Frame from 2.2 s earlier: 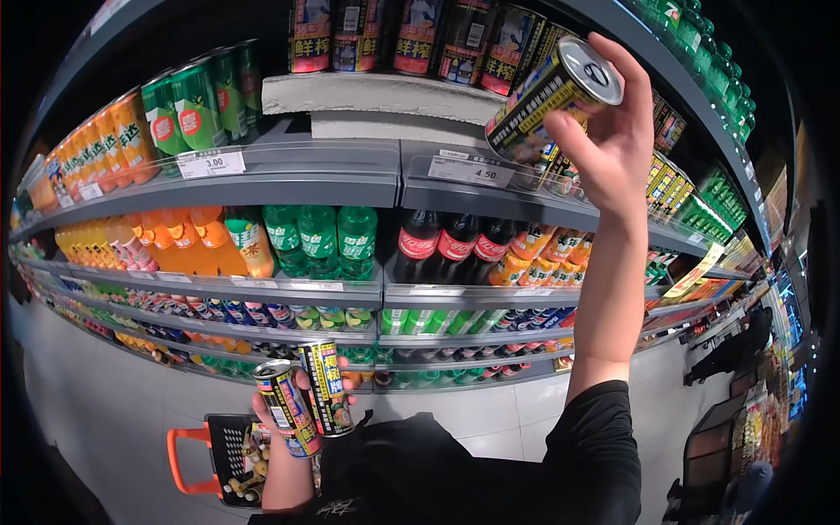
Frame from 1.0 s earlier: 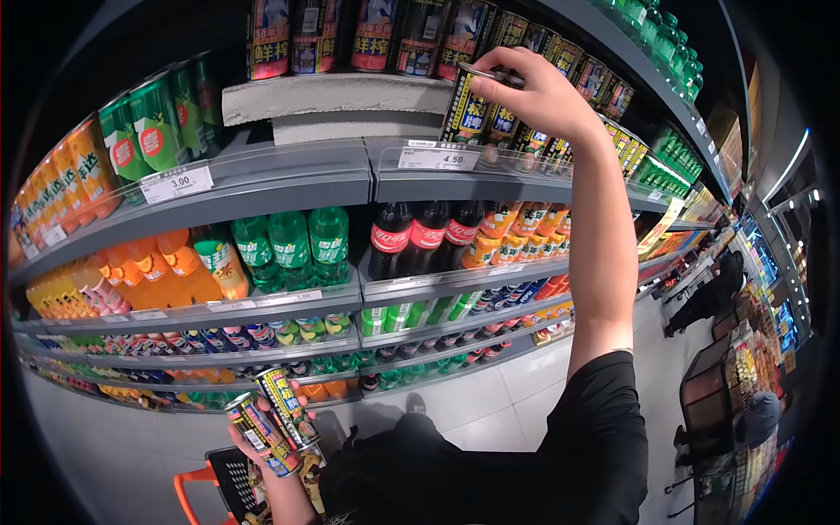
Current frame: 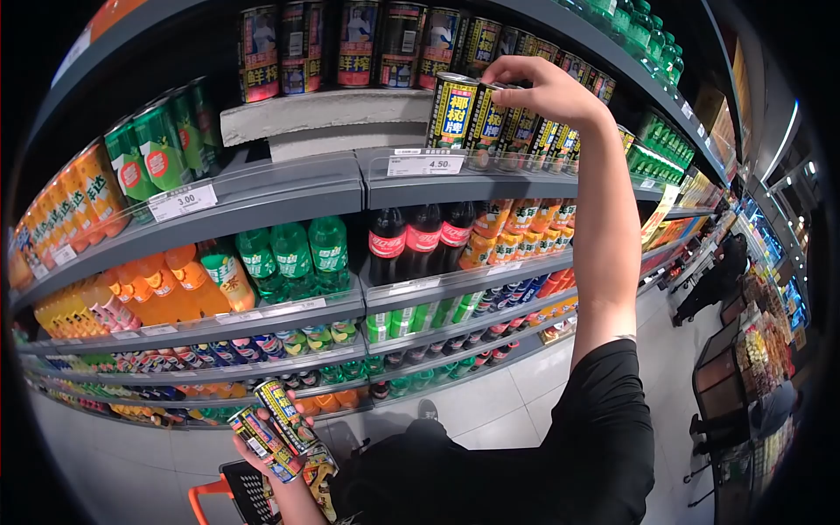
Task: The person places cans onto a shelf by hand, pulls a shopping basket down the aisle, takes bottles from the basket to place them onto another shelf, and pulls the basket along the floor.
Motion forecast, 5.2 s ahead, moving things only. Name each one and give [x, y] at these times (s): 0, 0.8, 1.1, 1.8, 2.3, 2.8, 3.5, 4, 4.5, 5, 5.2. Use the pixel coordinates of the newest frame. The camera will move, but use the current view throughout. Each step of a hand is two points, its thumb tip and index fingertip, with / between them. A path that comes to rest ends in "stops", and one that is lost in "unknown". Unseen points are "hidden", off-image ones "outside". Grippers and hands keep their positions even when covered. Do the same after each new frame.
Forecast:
black and yellow coconut drink can: [285, 416] [284, 419] [284, 417] [322, 386] [404, 279] [400, 76] [387, 100] [392, 110] [404, 115] [409, 120] [406, 122]
black and yellow coconut drink can: [265, 444] [265, 447] [263, 447] [305, 425] [254, 380] [249, 133] [326, 92] [337, 120] [341, 121] [365, 123] [362, 130]
left hand: [234, 434]/[266, 415] [233, 439]/[264, 417] [227, 440]/[261, 416] [275, 433]/[315, 392] [225, 396]/[255, 325] [239, 96]/[252, 70] [346, 80]/[309, 54] [352, 111]/[310, 78] [355, 107]/[325, 68] [376, 108]/[349, 64] [375, 105]/[347, 74]
right hand: [496, 97]/[488, 82] [443, 92]/[448, 71] [439, 86]/[448, 66] [329, 411]/[319, 383] [395, 329]/[381, 254] [364, 122]/[400, 45] [371, 121]/[394, 43] [383, 118]/[401, 61] [392, 87]/[406, 74] stops

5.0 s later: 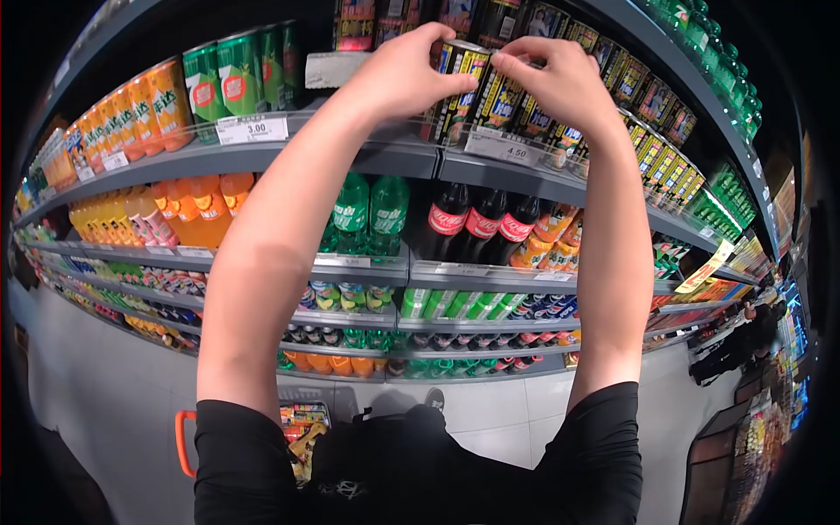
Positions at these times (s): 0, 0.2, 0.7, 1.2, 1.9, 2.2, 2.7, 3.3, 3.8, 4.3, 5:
black and yellow coconut drink can: hidden hidden hidden hidden [306, 411] [309, 410] [296, 408] [293, 357] [402, 299] [410, 77] [409, 79]
left hand: [468, 82]/[448, 34] [469, 76]/[445, 42] [461, 76]/[431, 33] [313, 361]/[315, 356] [316, 431]/[316, 433] [309, 407]/[299, 416] [294, 412]/[290, 407] [278, 385]/[260, 336] [402, 333]/[374, 317] [394, 138]/[362, 74] [411, 105]/[406, 85]
right hand: [497, 62]/[504, 58] [491, 61]/[502, 58] [495, 60]/[510, 39] [372, 376]/[365, 361] [447, 401]/[452, 403] [405, 404]/[411, 406] [351, 400]/[354, 397] [326, 368]/[300, 331] [428, 307]/[424, 228] [431, 86]/[416, 9] [412, 60]/[418, 36]

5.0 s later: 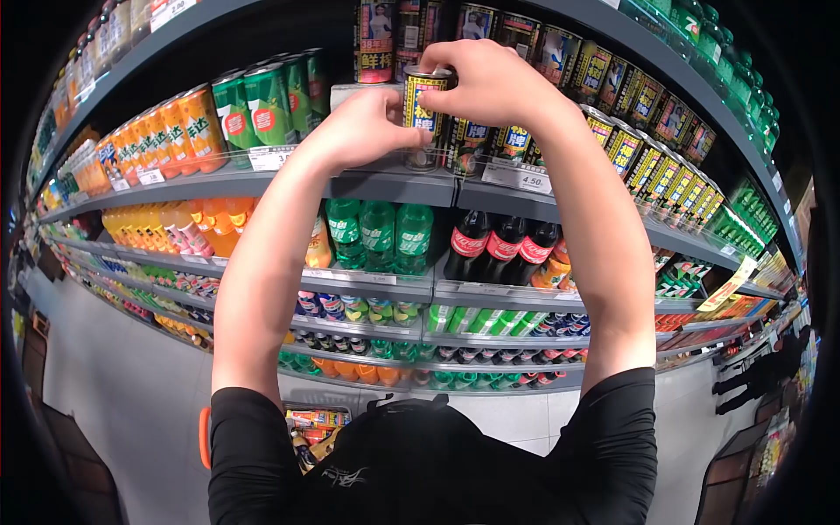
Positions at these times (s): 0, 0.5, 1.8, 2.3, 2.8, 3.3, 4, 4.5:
black and yellow coconut drink can: [514, 142] [514, 142] [514, 142] [514, 142] [514, 142] [514, 142] [556, 133] [511, 121]
black and yellow coconut drink can: [470, 144] [470, 144] [470, 144] [507, 125] [452, 124] [454, 122] [459, 118] [462, 118]
black and yellow coconut drink can: [470, 126] [468, 122] [409, 114] [411, 116] [411, 116] [414, 119] [398, 95] [398, 95]
black and yellow coconut drink can: [425, 115] [421, 115] [364, 114] [364, 113] [366, 113] [355, 98] stops
left hand: [428, 139]/[424, 118] [427, 121]/[405, 98] [373, 116]/[353, 96] [373, 120]/[358, 97] [368, 120]/[353, 96] [426, 93]/[419, 62] [434, 93]/[436, 55] [469, 90]/[463, 77]
right hand: [427, 97]/[432, 70] [461, 99]/[469, 75] [419, 64]/[435, 60] [495, 99]/[498, 78] [442, 90]/[458, 80] [450, 82]/[458, 74] [554, 95]/[556, 82] [506, 101]/[517, 87]

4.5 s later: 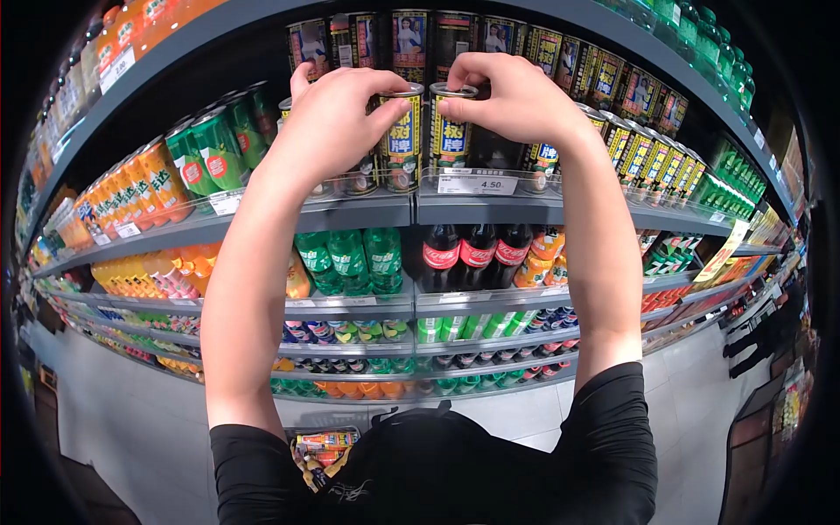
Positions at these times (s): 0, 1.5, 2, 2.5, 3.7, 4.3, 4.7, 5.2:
black and yellow coconut drink can: [451, 129] [455, 132] [472, 130] stops
black and yellow coconut drink can: [400, 135] hidden hidden hidden [421, 124] stops
black and yellow coconut drink can: [542, 160] [499, 134] [503, 134] [501, 132] [498, 118] stops
black and yellow coconut drink can: [576, 166] [576, 166] [584, 154] [564, 145] hidden [561, 161] stops
black and yellow coconut drink can: hidden hidden [607, 176] [607, 176] [616, 155] [591, 150] [577, 148] [582, 149]
black and yellow coconut drink can: hidden hidden [630, 186] hidden [647, 163] [625, 158] [617, 156] [610, 154]
left hand: [403, 104]/[398, 90] [456, 104]/[443, 91] [496, 108]/[482, 89] [505, 113]/[486, 94] [633, 142]/[614, 115] [603, 131]/[584, 105] [587, 125]/[568, 100] [591, 129]/[578, 104]
right hand: [445, 108]/[459, 89] [490, 104]/[502, 96] [582, 127]/[589, 106] [558, 125]/[574, 107] [642, 144]/[641, 125] [621, 130]/[627, 119] [617, 128]/[622, 122] [613, 123]/[618, 123]

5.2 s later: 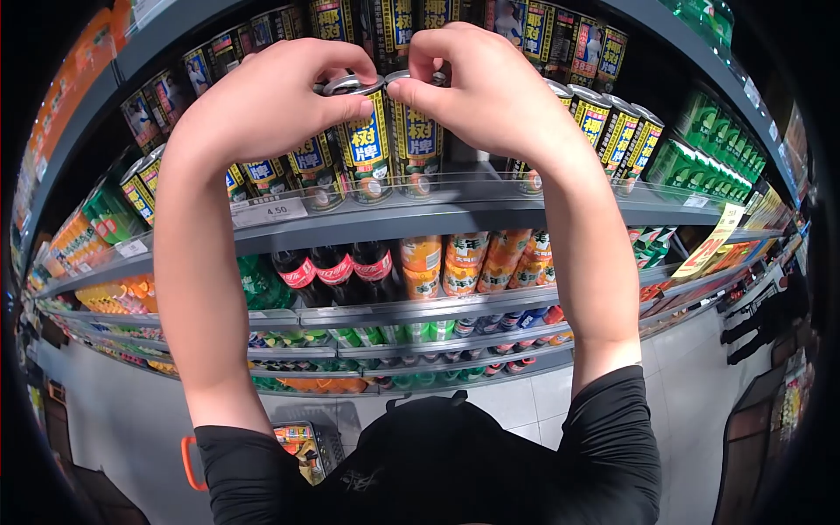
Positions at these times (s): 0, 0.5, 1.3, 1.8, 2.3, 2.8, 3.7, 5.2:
black and yellow coconut drink can: [364, 142] [391, 110] stops
black and yellow coconut drink can: [417, 135] [417, 128] [421, 136] [516, 99] stops
black and yellow coconut drink can: [528, 171] [528, 171] [474, 133] [474, 130] [478, 136] hidden hidden [491, 162]
black and yellow coconut drink can: [587, 121] [587, 121] [587, 121] [578, 140] [523, 135] [524, 146] [525, 163] [525, 163]
black and yellow coconut drink can: [616, 135] [616, 135] [616, 135] [616, 135] [616, 135] [616, 135] [594, 146] [573, 136]
black and yellow coconut drink can: [639, 146] [639, 146] [639, 146] [639, 146] [639, 146] [639, 146] [646, 160] [607, 142]
left hand: [363, 110]/[356, 78] [362, 92]/[355, 59] [433, 88]/[418, 73] [486, 95]/[463, 62] [488, 92]/[469, 74] [621, 121]/[593, 93] [621, 122]/[599, 92] [591, 113]/[567, 86]
right hand: [402, 87]/[433, 82] [507, 62]/[530, 62] [463, 97]/[497, 88] [572, 113]/[578, 84] [508, 102]/[532, 82] [646, 110]/[644, 89] [632, 131]/[624, 108] [609, 132]/[603, 103]

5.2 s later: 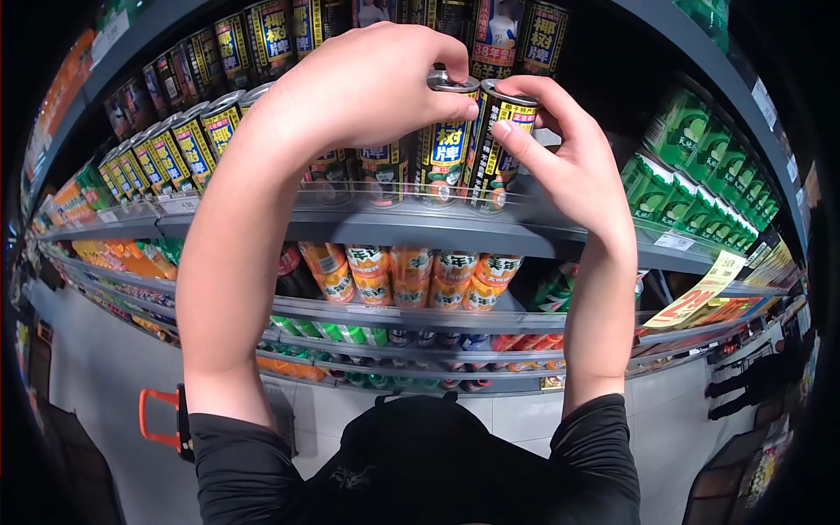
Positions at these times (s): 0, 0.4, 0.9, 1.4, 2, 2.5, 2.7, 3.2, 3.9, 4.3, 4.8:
black and yellow coconut drink can: [446, 138] [443, 135] [442, 135] [446, 135] [448, 139] [450, 180] [450, 180] hidden hidden hidden hidden
black and yellow coconut drink can: [542, 39] [542, 39] [551, 38] [576, 137] [556, 148] [557, 155] stops
black and yellow coconut drink can: hidden hidden hidden hidden hidden hidden hidden hidden [568, 45] [608, 70] [640, 131]
left hand: [464, 105]/[443, 76] [461, 102]/[449, 73] [458, 106]/[445, 76] [461, 106]/[449, 78] [468, 106]/[455, 71] [522, 119]/[504, 83] [525, 122]/[506, 85] [522, 129]/[509, 87] [517, 128]/[513, 89] [520, 125]/[511, 88] [524, 126]/[514, 88]
right hand: [498, 130]/[502, 94] [542, 72]/[549, 60] [532, 61]/[555, 42] [567, 150]/[587, 112] [554, 163]/[562, 120] [566, 122]/[588, 97] [549, 40]/[567, 53] [557, 22]/[575, 6] [559, 39]/[594, 23] [603, 74]/[632, 47] [638, 113]/[683, 78]

